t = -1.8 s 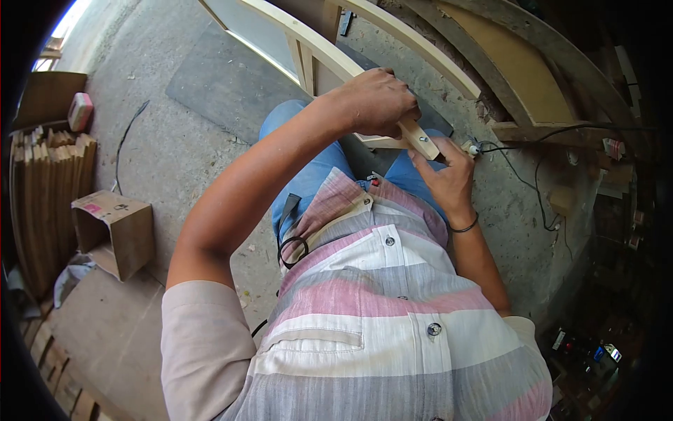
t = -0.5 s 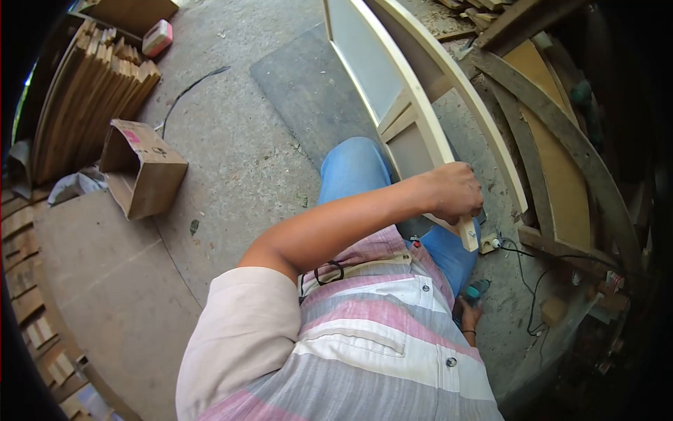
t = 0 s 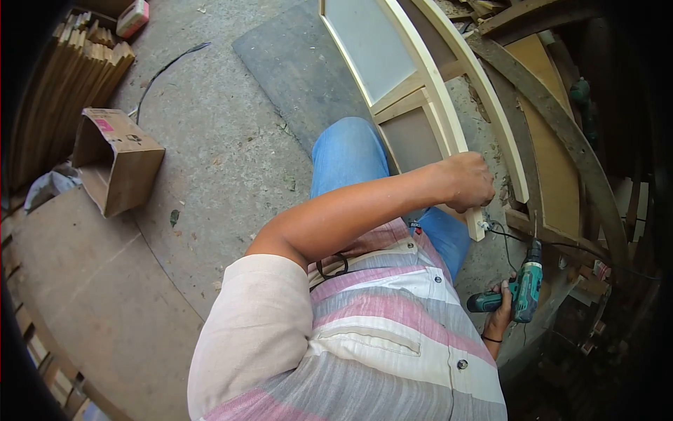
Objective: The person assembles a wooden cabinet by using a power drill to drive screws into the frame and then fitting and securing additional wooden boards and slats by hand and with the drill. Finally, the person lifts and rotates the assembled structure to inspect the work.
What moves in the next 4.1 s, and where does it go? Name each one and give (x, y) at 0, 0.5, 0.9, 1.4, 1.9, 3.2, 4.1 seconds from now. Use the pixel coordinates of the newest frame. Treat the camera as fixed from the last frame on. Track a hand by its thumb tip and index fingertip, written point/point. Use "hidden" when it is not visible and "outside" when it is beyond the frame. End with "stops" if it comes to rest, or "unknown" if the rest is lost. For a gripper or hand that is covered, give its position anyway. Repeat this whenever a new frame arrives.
teal cordless drill: (525, 289) (533, 293) (550, 317) (546, 318) (549, 314) (563, 292) (564, 289)
left hand: (460, 202)/(470, 197) (458, 206)/(472, 201) (459, 208)/(474, 200) (459, 206)/(474, 200) (460, 205)/(475, 199) (467, 211)/(477, 207) (464, 219)/(474, 213)
right hand: (504, 284)/(513, 273) (517, 291)/(514, 287) (531, 322)/(541, 304) (520, 335)/(535, 312) (523, 333)/(542, 308) (543, 324)/(560, 296) (547, 316)/(561, 289)

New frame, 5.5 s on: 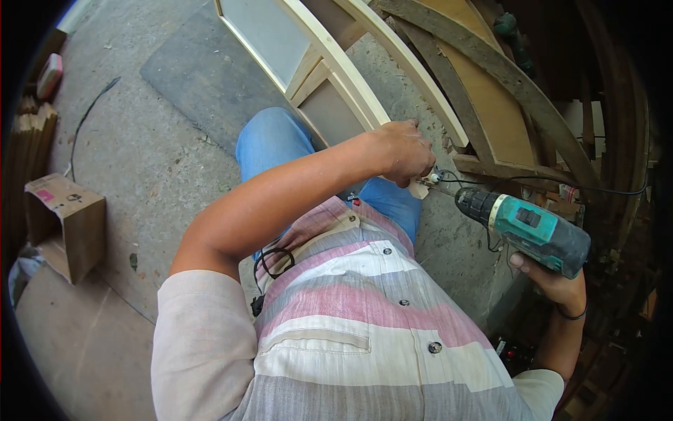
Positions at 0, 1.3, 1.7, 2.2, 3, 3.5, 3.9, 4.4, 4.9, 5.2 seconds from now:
teal cordless drill: (528, 226) (533, 226) (538, 226) (632, 281) hidden (583, 245) (568, 233) (570, 212) (564, 215) (562, 215)
wooden door frame with frosted pane: (310, 76) (322, 78) (327, 76) (330, 74) (338, 69) (321, 73) stops
right hand: (512, 266)/(522, 230) (519, 256)/(526, 222) (523, 263)/(523, 227) (608, 305)/(635, 270) unknown

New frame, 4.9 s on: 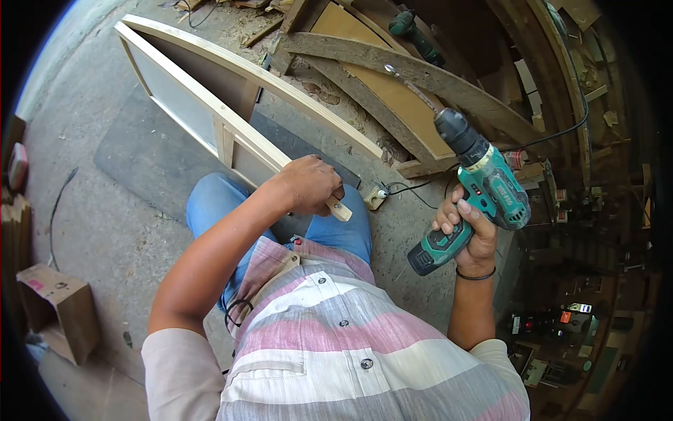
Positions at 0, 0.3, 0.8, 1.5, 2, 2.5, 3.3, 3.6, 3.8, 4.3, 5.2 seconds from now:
teal cordless drill: (488, 188) (487, 189) (468, 229) (451, 222) (441, 212) (443, 209) (450, 231) (446, 219) (442, 211) (442, 211) (444, 218)
left hand: (325, 214)/(330, 201) (324, 214)/(328, 202) (323, 214)/(328, 201) (319, 212)/(329, 201) (320, 212)/(330, 198) (320, 213)/(332, 199) (320, 201)/(326, 198) (326, 198)/(329, 196) (326, 198)/(328, 195) (325, 202)/(328, 194) (324, 206)/(326, 196)
right hand: (463, 204)/(454, 193) (462, 206)/(456, 196) (455, 261)/(457, 230) (442, 257)/(443, 222) (438, 251)/(435, 218) (442, 251)/(438, 214) (446, 256)/(439, 233) (441, 263)/(432, 226) (431, 252)/(425, 222) (435, 252)/(433, 217) (439, 259)/(434, 222)

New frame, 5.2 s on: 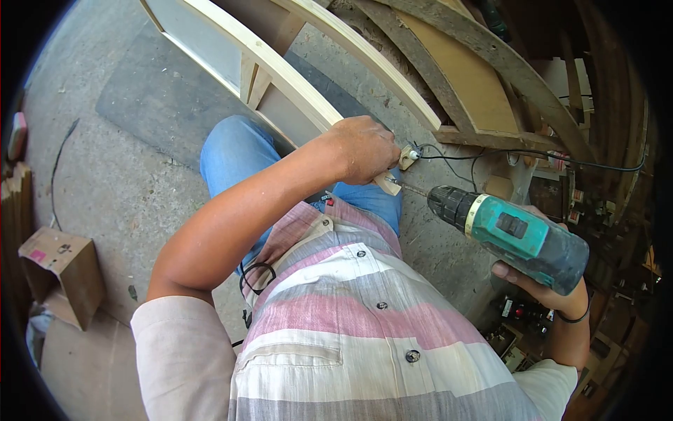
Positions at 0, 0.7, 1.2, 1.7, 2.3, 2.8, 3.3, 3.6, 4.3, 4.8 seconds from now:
teal cordless drill: (512, 234) (508, 247) (509, 246) (508, 244) (505, 240) (501, 236) (499, 231) (493, 240) (498, 239) (500, 242)
wooden door frame with frosted pane: (254, 82) (255, 77) (259, 74) (263, 73) (264, 73) (264, 76) (263, 75) (264, 81) (268, 91) (262, 91)
left hand: (371, 176)/(374, 165) (375, 166)/(374, 165) (378, 165)/(374, 166) (378, 163)/(378, 164) (378, 163)/(379, 164) (377, 165)/(379, 166) (377, 165)/(379, 163) (373, 178)/(372, 167) (367, 180)/(370, 153) (376, 190)/(369, 159)
right hand: (494, 274)/(502, 237) (503, 271)/(503, 242) (505, 256)/(519, 238) (503, 247)/(524, 236) (501, 247)/(513, 230) (499, 245)/(513, 228) (503, 233)/(520, 215) (515, 257)/(525, 225) (480, 275)/(489, 246) (482, 277)/(495, 250)

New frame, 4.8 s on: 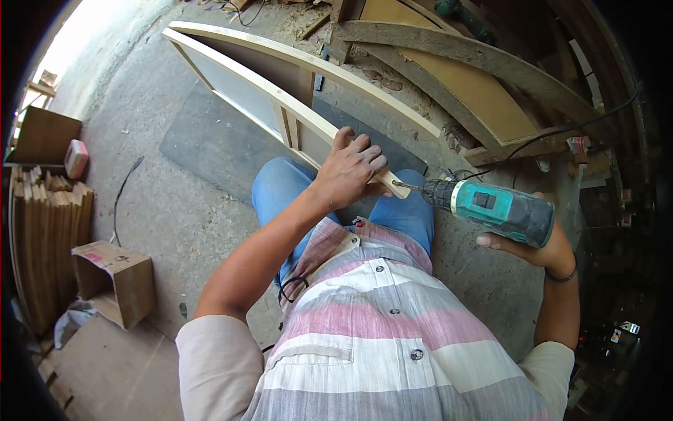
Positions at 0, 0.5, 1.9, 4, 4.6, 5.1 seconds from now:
teal cordless drill: (491, 207) (478, 190) (475, 200) hidden (453, 273) hidden
wooden door frame with frosted pane: (286, 124) (285, 120) (285, 122) (302, 133) (292, 138) (295, 133)
wooden door frame with dark panel: (305, 79) (305, 79) (305, 79) (305, 79) (325, 99) (316, 111)
left hand: (386, 194)/(375, 168) (385, 191)/(379, 167) (387, 194)/(378, 170) (324, 143)/(325, 116) (333, 151)/(337, 94) (332, 155)/(331, 106)
right hand: (482, 246)/(489, 217) (499, 192)/(498, 169) (495, 194)/(496, 171) (436, 218)/(442, 213) (401, 160)/(400, 150) (389, 196)/(391, 163)

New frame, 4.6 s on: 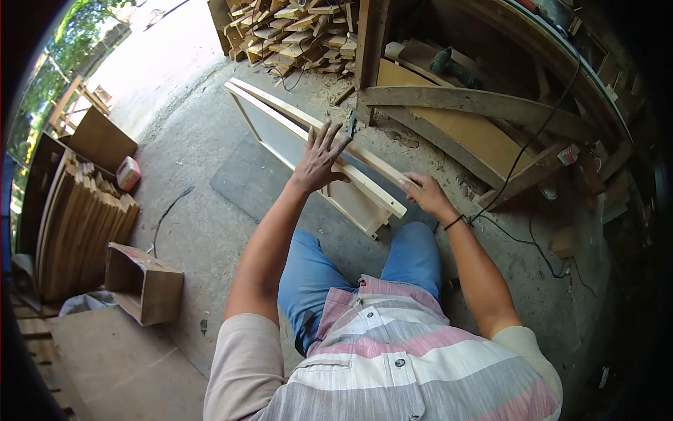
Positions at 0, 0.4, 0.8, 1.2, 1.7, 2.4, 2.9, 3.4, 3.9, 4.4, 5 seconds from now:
wooden door frame with frosted pane: (319, 168) (320, 163) (322, 162) (316, 162) (286, 136) (300, 123) (237, 121) (234, 142) (273, 153) (301, 161) (334, 151)
wooden door frame with dark panel: (345, 145) (338, 156) (340, 156) (325, 137) (307, 100) hidden hidden hidden (213, 179) (236, 176) (296, 166)
left hand: (349, 180)/(350, 137) (348, 183)/(346, 147) (348, 181)/(348, 145) (323, 180)/(297, 156) (310, 184)/(309, 190) (290, 175)/(307, 174) (188, 177)/(191, 171) (178, 180)/(171, 162) (246, 151)/(235, 148) (290, 147)/(280, 153) (335, 149)/(308, 157)
right hand: (399, 185)/(401, 181) (389, 211)/(392, 188) (389, 195)/(393, 182) (373, 188)/(385, 173) (351, 139)/(363, 124) (365, 98)/(370, 92) (352, 143)/(349, 136) (345, 190)/(335, 189) (354, 204)/(343, 215) (372, 202)/(374, 210) (397, 199)/(393, 202)

